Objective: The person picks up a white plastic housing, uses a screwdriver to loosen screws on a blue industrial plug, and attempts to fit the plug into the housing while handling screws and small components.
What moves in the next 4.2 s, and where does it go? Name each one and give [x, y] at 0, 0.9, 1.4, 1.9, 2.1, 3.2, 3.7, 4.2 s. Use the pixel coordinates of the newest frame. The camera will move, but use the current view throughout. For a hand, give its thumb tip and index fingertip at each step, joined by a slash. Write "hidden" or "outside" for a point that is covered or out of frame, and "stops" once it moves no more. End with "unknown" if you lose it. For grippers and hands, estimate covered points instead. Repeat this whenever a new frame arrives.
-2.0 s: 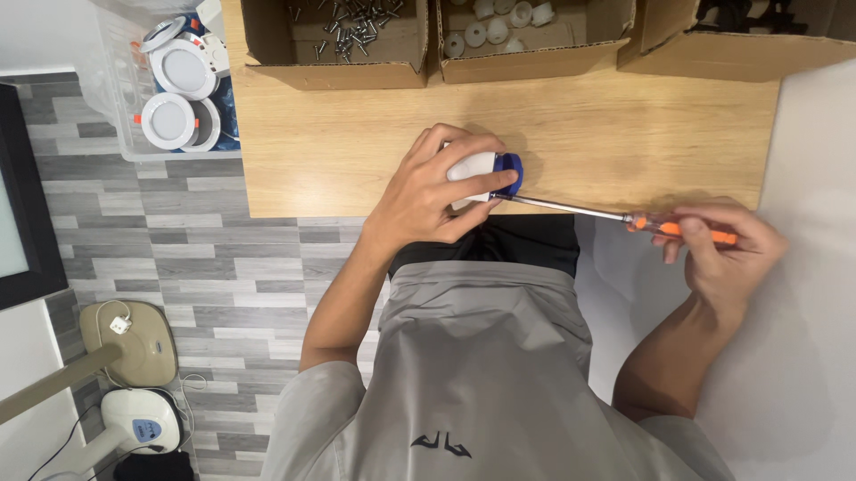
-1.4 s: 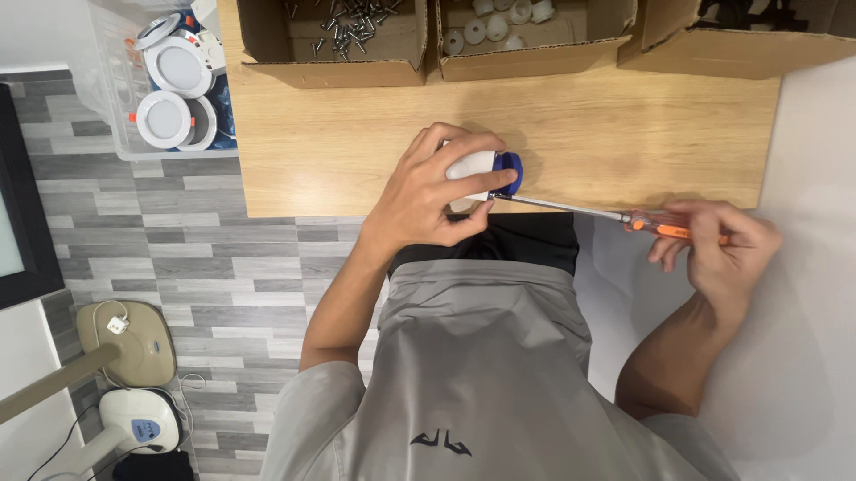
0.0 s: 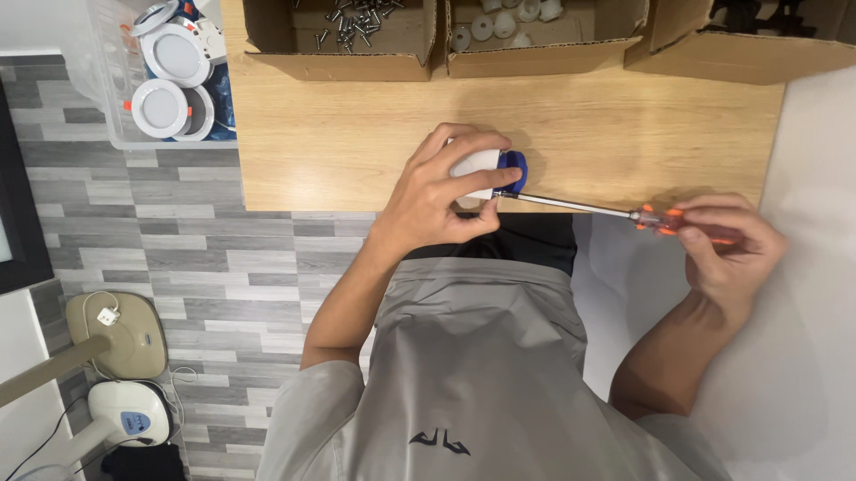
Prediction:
orange-handled screwdriver: [629, 215] [633, 218] [648, 220] [685, 188] [688, 186] [640, 205] [627, 203] [623, 201]
small metal screw: [499, 194] [499, 192] [515, 197] [415, 48] [388, 7] hidden hidden hidden
left hand: [490, 190]/[515, 176] [497, 194]/[516, 179] [513, 196]/[512, 196] [418, 57]/[403, 54] [389, 10]/[361, 27] [511, 194]/[497, 171] [506, 195]/[506, 167] [504, 193]/[513, 167]
right hand: [682, 225]/[688, 216] [690, 236]/[695, 225] [719, 251]/[722, 234] [755, 232]/[758, 218] [757, 230]/[759, 216] [728, 220]/[727, 213] [713, 216]/[711, 209] [677, 218]/[694, 205]

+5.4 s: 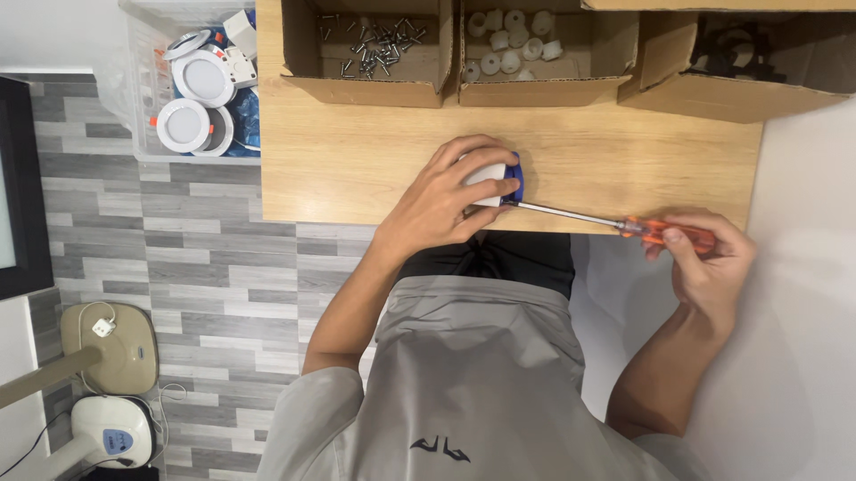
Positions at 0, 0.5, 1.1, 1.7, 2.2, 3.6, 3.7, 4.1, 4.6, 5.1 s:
orange-handled screwdriver: [614, 224] [616, 225] [616, 226] [618, 226] [618, 226] [620, 226] [621, 227] [621, 227] [626, 222] [629, 233]
right hand: [667, 229]/[669, 221] [678, 226]/[672, 219] [679, 221]/[666, 226] [678, 217]/[671, 229] [693, 214]/[665, 226] [676, 224]/[670, 225] [670, 241]/[687, 230] [692, 219]/[671, 232] [668, 246]/[688, 236] [685, 249]/[685, 243]

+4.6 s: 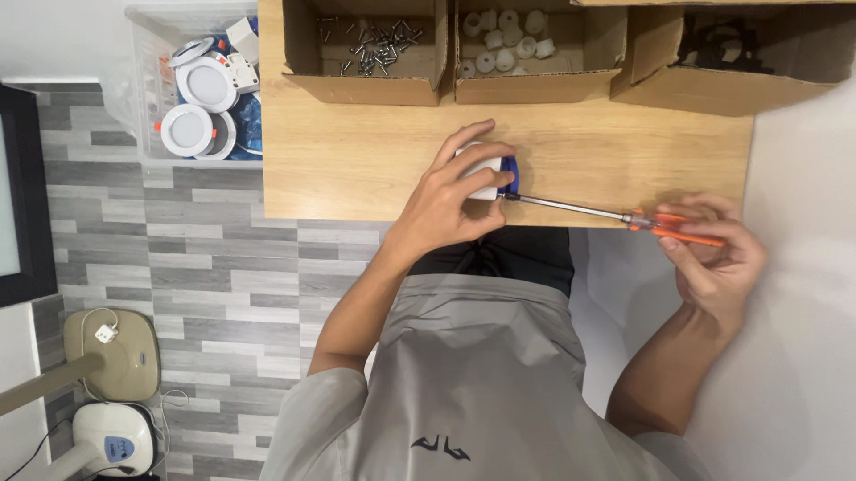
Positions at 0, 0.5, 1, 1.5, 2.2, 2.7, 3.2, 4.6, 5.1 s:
orange-handled screwdriver: [621, 216] [623, 225] [639, 212] [625, 164] [605, 150] [602, 147] [589, 145] [589, 145] [597, 151]
blue industrial plug: [510, 175] [509, 177] [507, 181] [507, 181] [531, 186] [506, 183] [578, 206] hidden hidden
white plastic housing: [480, 175] [479, 178] [478, 181] [478, 181] [502, 179] [503, 188] [494, 168] stops
left hand: [500, 194]/[508, 184] [502, 197]/[509, 189] [506, 181]/[504, 172] [420, 66]/[405, 58] [540, 234]/[553, 157] [521, 219]/[538, 163] [569, 255]/[600, 201] unknown
right hand: [661, 239]/[681, 228] [678, 241]/[679, 235] [707, 243]/[703, 232] [672, 191]/[684, 189] [631, 182]/[646, 170] [625, 181]/[644, 166] [620, 179]/[631, 155] [823, 70]/[823, 53] [573, 152]/[576, 141]

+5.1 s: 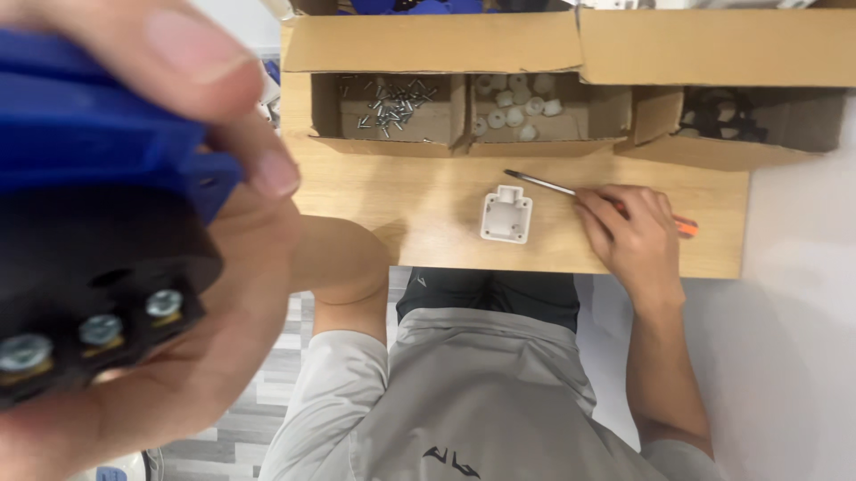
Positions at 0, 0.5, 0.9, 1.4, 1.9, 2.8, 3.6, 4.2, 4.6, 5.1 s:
orange-handled screwdriver: [601, 200] [774, 164] [660, 47] [671, 58] [627, 52] [661, 63] [661, 48] [654, 58] [673, 59] [666, 58]
blue industrial plug: hidden [220, 93] [314, 62] outside outside outside outside outside outside outside
right hand: [580, 205]/[582, 196] [768, 156]/[758, 141] [698, 15]/[653, 24] [668, 35]/[632, 33] [613, 24]/[576, 17] [628, 11]/[594, 26] outside/[595, 3] [618, 50]/[597, 3] [650, 66]/[657, 34] [630, 59]/[639, 20]

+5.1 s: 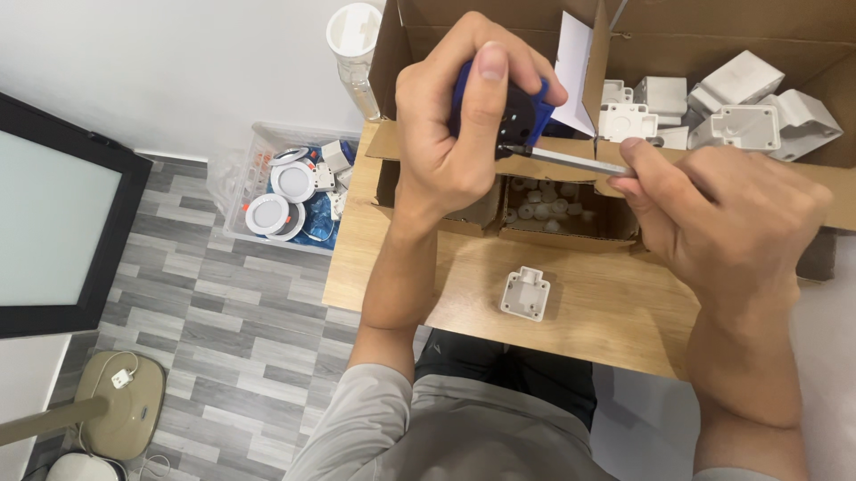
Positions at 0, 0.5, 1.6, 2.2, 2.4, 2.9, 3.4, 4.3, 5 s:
orange-handled screwdriver: [662, 179] [645, 174] [687, 169] [687, 176] [685, 175] [666, 169] [793, 139] [713, 159] [692, 186]
blue industrial plug: [503, 110] [511, 103] [512, 118] [532, 118] [529, 118] [532, 111] [507, 60] [629, 109] [636, 138]
left hand: [494, 51]/[533, 88] [491, 38]/[526, 74] [491, 64]/[526, 86] [518, 61]/[546, 91] [507, 48]/[542, 92] [510, 50]/[545, 86] [560, 100]/[508, 18] [601, 91]/[672, 41] [643, 113]/[704, 68]
right hand: [625, 176]/[634, 151] [604, 165]/[614, 158] [649, 178]/[663, 132] [637, 171]/[653, 132] [622, 166]/[637, 129] [619, 159]/[640, 159] [755, 118]/[758, 120] [617, 181]/[693, 93] [602, 176]/[684, 94]

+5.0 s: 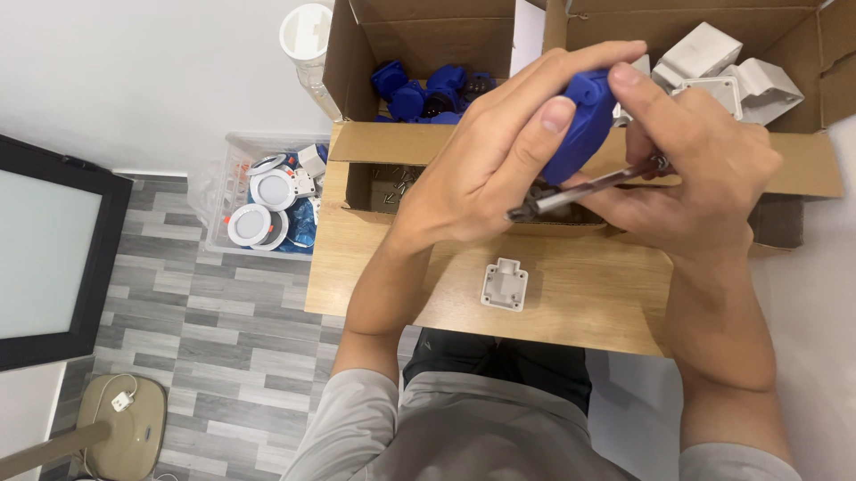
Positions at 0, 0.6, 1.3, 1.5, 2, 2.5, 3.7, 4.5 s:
orange-handled screwdriver: [642, 168] [666, 182] [688, 172] [692, 177] [642, 189] [635, 201] [640, 197] [647, 196]
blue industrial plug: [578, 126] [588, 148] [568, 144] [566, 145] [572, 139] [577, 131] stops
left hand: [567, 103]/[633, 49] [561, 99]/[626, 116] [526, 86]/[597, 132] [524, 87]/[596, 134] [537, 90]/[601, 105] [567, 118]/[626, 68] [561, 118]/[620, 34] [562, 121]/[616, 40]
right hand: [555, 165]/[625, 75] [607, 231]/[615, 110] [663, 191]/[606, 134] [663, 197]/[605, 141] [594, 208]/[600, 114] [572, 186]/[616, 104] [564, 164]/[618, 102] [562, 170]/[618, 113]

